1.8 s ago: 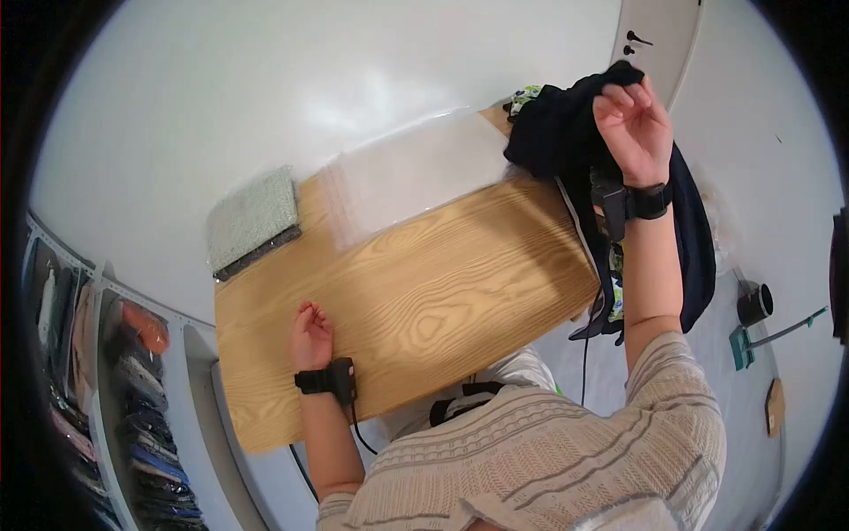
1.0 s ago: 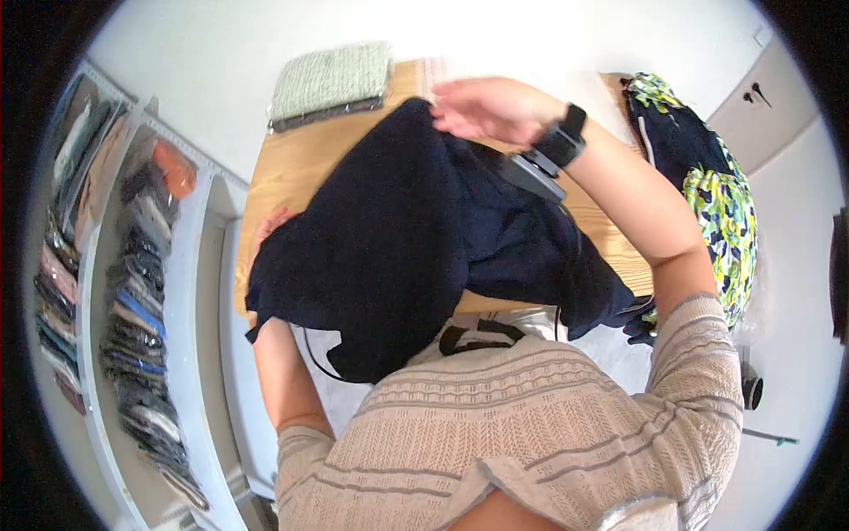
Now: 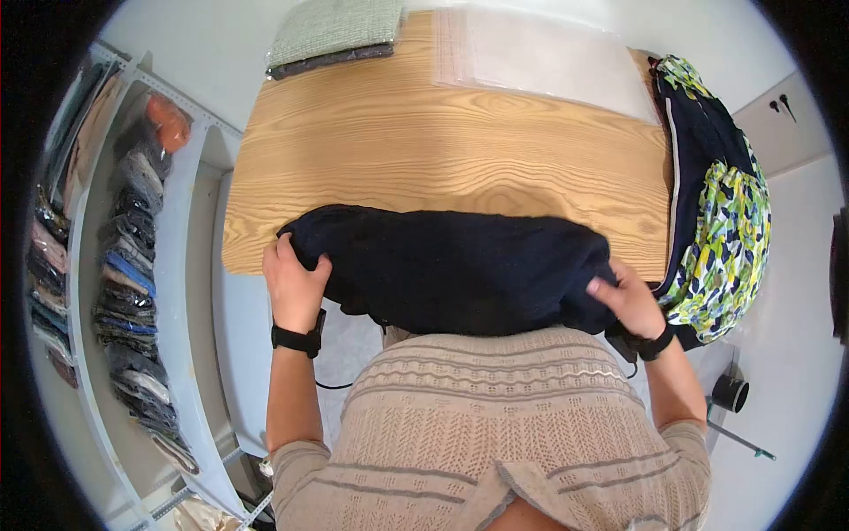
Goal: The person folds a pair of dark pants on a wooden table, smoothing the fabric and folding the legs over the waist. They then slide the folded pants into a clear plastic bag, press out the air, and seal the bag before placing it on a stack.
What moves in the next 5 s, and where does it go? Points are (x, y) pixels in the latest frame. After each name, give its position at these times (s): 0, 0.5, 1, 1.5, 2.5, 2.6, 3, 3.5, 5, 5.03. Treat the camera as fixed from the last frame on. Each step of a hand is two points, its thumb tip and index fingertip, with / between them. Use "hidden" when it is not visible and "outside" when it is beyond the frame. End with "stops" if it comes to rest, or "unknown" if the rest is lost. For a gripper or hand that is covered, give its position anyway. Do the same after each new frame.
dark navy pants: (448, 269) (430, 287) (460, 282) (528, 151) (492, 166) (492, 166) (473, 150) (496, 149) (466, 156) (467, 154)
left hand: (315, 260)/(288, 233) (247, 242)/(231, 219) (113, 268)/(96, 258) unknown
right hand: (588, 284)/(581, 263) (576, 337)/(587, 301) (657, 315)/(663, 300) unknown

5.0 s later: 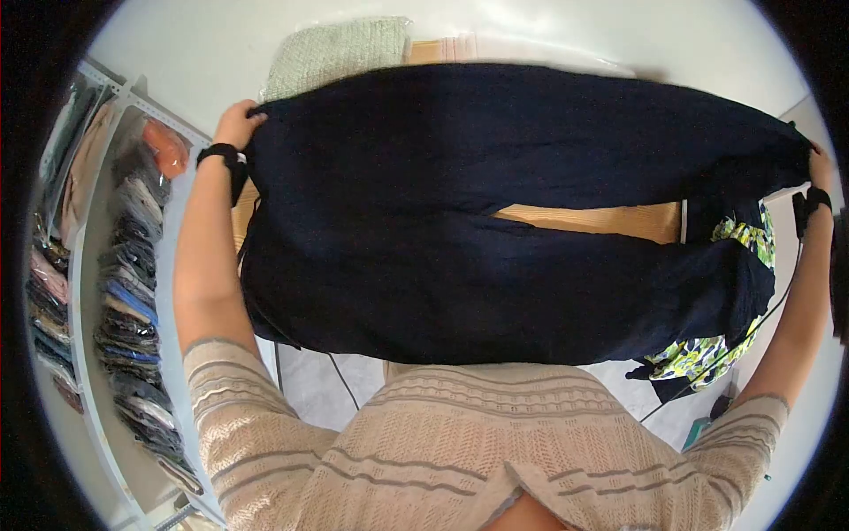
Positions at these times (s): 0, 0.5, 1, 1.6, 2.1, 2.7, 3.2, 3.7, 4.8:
dark navy pants: (471, 212) (459, 195) (445, 265) (557, 277) (592, 280) (597, 294) (597, 294) (619, 314) (664, 296)
left hand: (264, 115)/(260, 109) (210, 89)/(205, 89) (191, 252)/(191, 228) (222, 295)/(240, 293) (200, 271)/(213, 269) (282, 227)/(243, 159) (666, 304)/(665, 259) (707, 325)/(722, 331) (770, 235)/(771, 225)
right hand: (810, 145)/(809, 138) (798, 132)/(800, 133) (811, 281)/(808, 267) (761, 318)/(761, 309) (766, 317)/(773, 301) (751, 311)/(766, 286) (657, 350)/(660, 328) (726, 336)/(734, 326) (748, 340)/(749, 349)

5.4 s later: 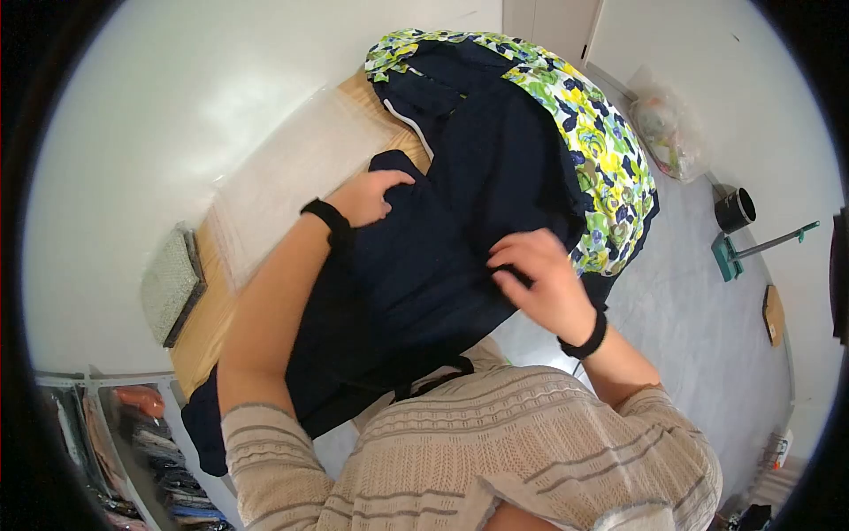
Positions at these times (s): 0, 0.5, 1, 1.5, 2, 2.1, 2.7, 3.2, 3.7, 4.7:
dark navy pants: (398, 285) (368, 303) (357, 324) (386, 290) (428, 270) (434, 267) (443, 256) (442, 251) (390, 277) (392, 311)
left hand: (384, 211)/(407, 188) (338, 182)/(337, 171) (195, 145)/(197, 129) (105, 67)/(131, 39) (487, 97)/(480, 93) (491, 96)/(485, 91) (495, 89)/(490, 83) (501, 33)/(499, 23) (76, 186)/(88, 153) (161, 422)/(162, 409)
right hand: (504, 276)/(499, 261) (412, 334)/(402, 276) (356, 364)/(363, 292) (536, 358)/(498, 326) (573, 224)/(576, 209) (575, 211)/(580, 200) (596, 206)/(603, 201) (629, 153)/(632, 150) (611, 162)/(611, 158) (613, 185)/(619, 171)

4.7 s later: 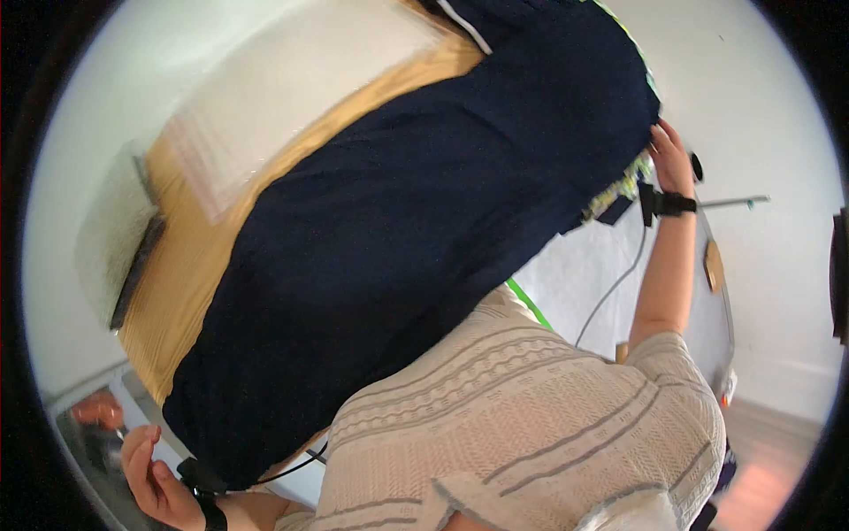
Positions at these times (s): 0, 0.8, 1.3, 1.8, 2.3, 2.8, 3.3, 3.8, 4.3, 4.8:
dark navy pants: (398, 232) (386, 256) (360, 287) (338, 303) (341, 303) (338, 267) (301, 299) (308, 304) (316, 280) (310, 284)
left hand: (156, 463)/(148, 440) (274, 462)/(264, 451) (299, 441)/(293, 436) (288, 457)/(288, 450) (178, 420)/(154, 397) (169, 416)/(157, 408) (152, 426)/(135, 413) (390, 411)/(383, 392) (253, 368)/(244, 356) (217, 436)/(196, 423)
right hand: (656, 128)/(653, 119) (540, 210)/(532, 193) (549, 207)/(541, 199) (556, 227)/(550, 222) (486, 103)/(479, 92) (419, 77)/(421, 71) (405, 196)/(383, 175) (337, 309)/(337, 300) (329, 297)/(328, 282) (333, 299)/(329, 286)

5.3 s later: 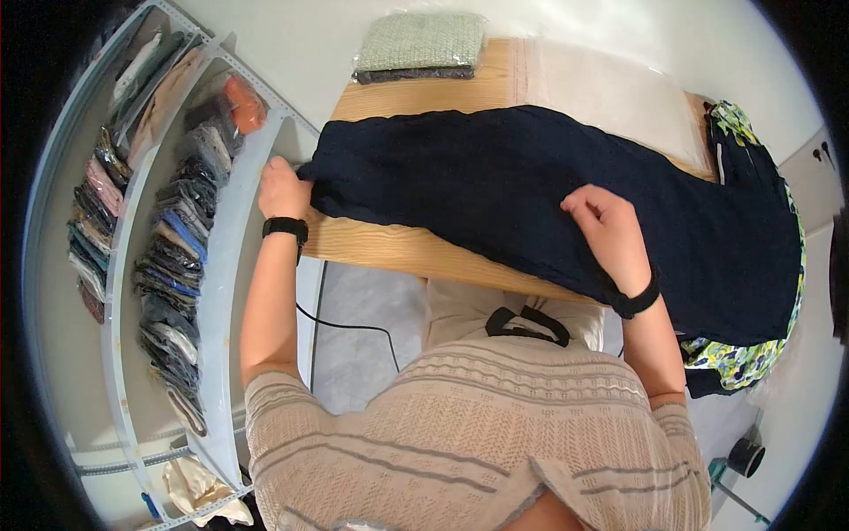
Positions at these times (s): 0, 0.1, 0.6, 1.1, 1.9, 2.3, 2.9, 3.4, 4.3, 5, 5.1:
dark navy pants: (531, 192) (529, 191) (531, 193) (554, 194) (650, 237) (644, 216) (563, 214) (555, 211) (581, 201) (574, 211) (575, 212)
left hand: (303, 180)/(284, 163) (300, 174)/(290, 152) (285, 141)/(292, 124) (316, 217)/(328, 188) (295, 179)/(304, 153) (212, 147)/(210, 129) (252, 142)/(257, 128) (332, 92)/(326, 78) (457, 224)/(478, 206) (492, 255)/(507, 228) (470, 244)/(485, 215)
right hand: (571, 204)/(570, 205) (557, 237)/(561, 224) (601, 260)/(599, 251) (655, 267)/(654, 264) (780, 331)/(776, 337) (828, 327)/(832, 314) (837, 272)/(833, 267) (792, 215)/(795, 208) (626, 274)/(628, 261) (635, 273)/(637, 266) (643, 268)/(644, 260)

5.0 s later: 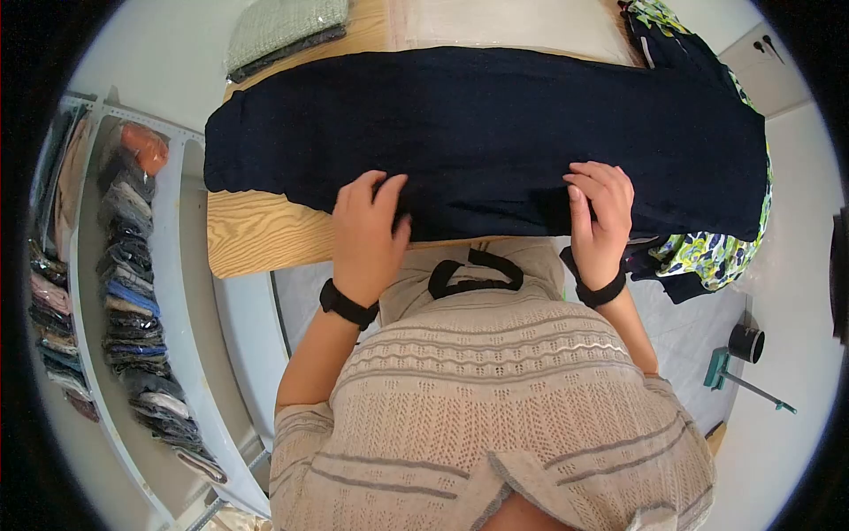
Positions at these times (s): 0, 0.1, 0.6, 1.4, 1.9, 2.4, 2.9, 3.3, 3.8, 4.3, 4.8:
dark navy pants: (478, 139) (480, 139) (479, 141) (486, 136) (468, 137) (454, 134) (451, 131) (454, 126) (468, 137) (468, 135) (481, 140)
left hand: (397, 216)/(402, 182) (371, 212)/(375, 175) (360, 226)/(380, 218) (379, 230)/(386, 221) (381, 239)/(383, 232) (382, 239)/(381, 237) (383, 240)/(389, 220) (380, 227)/(387, 209) (366, 231)/(371, 189) (366, 241)/(372, 195) (368, 245)/(371, 196)
right hand: (569, 191)/(569, 183) (577, 184)/(576, 175) (563, 192)/(562, 175) (518, 269)/(510, 242) (470, 47)/(473, 41) (446, 37)/(448, 34) (435, 33)/(437, 31) (462, 261)/(427, 233) (447, 195)/(452, 183) (464, 146)/(466, 123) (560, 172)/(562, 148)

